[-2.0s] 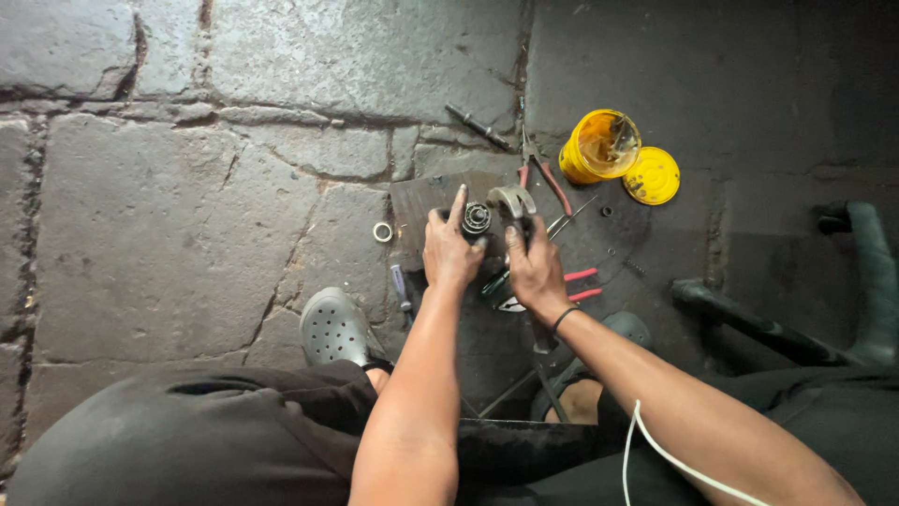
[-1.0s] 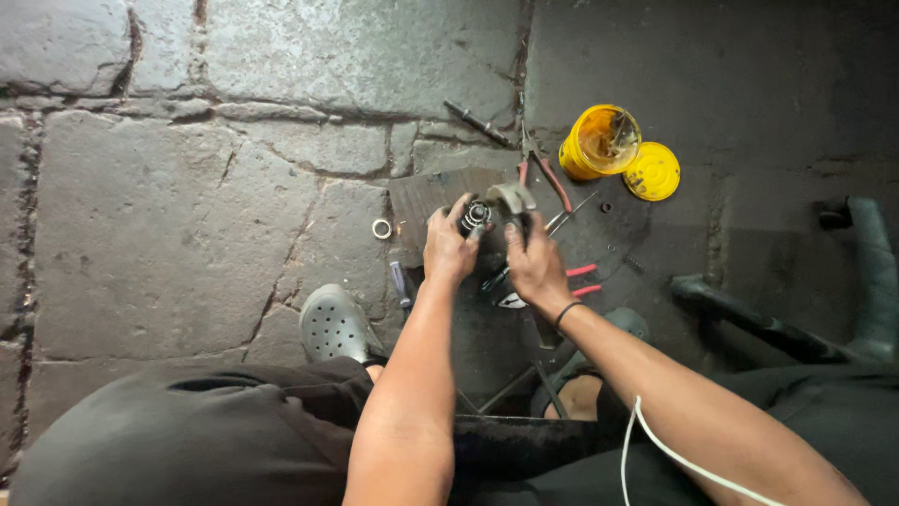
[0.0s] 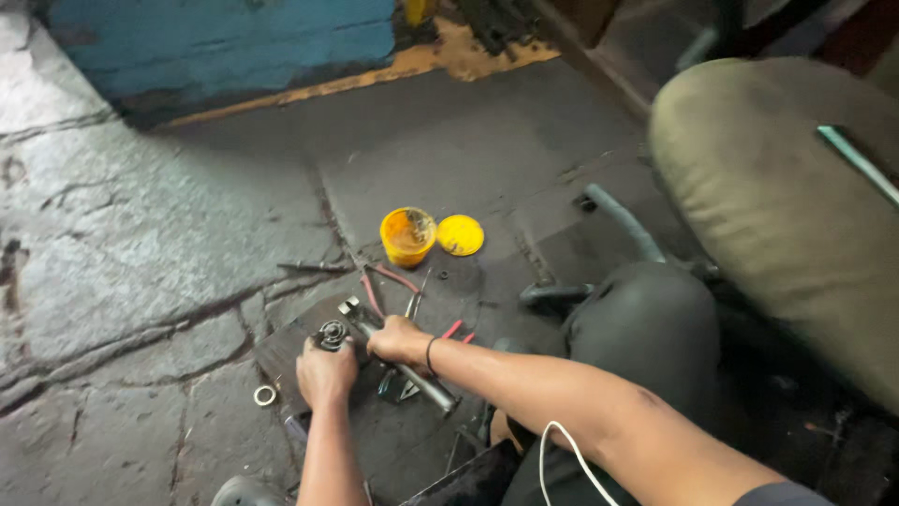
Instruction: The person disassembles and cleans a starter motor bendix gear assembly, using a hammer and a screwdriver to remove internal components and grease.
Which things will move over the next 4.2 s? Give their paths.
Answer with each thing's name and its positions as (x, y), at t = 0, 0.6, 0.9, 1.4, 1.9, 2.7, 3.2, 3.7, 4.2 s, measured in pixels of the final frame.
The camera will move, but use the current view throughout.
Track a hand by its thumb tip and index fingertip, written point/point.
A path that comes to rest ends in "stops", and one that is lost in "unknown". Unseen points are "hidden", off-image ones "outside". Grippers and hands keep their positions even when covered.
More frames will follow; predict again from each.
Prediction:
metal claw hammer: (393, 351) (387, 297) (383, 317) (419, 296) (395, 351) (379, 342) (373, 346) stops
bendix gear assembly with bearing: (332, 339) (333, 335) (328, 333) (320, 349) (304, 366) (320, 348) stops
left hand: (349, 336)/(319, 336) (337, 328)/(320, 334) (342, 324)/(318, 336) (341, 360)/(296, 364) (322, 372)/(275, 365) (346, 365)/(292, 352) (323, 360)/(297, 329) (327, 350)/(299, 330) (328, 352)/(304, 329)
right hand: (370, 350)/(381, 346) (361, 302)/(374, 307) (361, 319)/(378, 315) (395, 289)/(396, 289) (380, 345)/(381, 352) (364, 349)/(369, 341) (352, 352)/(369, 344) (347, 351)/(361, 341) (344, 341)/(360, 340)

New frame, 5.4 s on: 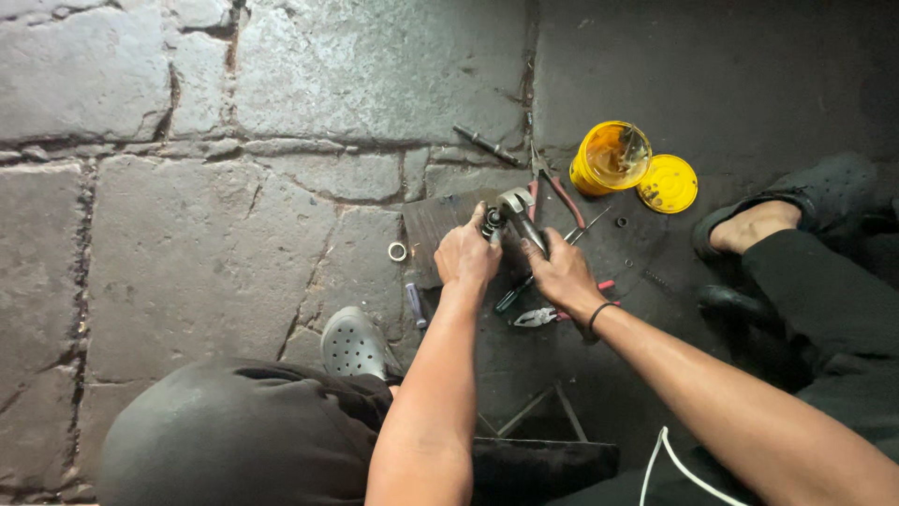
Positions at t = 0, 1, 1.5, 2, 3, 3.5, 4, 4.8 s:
left hand: (496, 235)/(482, 203) (491, 244)/(462, 218) (492, 247)/(468, 210) (481, 225)/(475, 220) stops

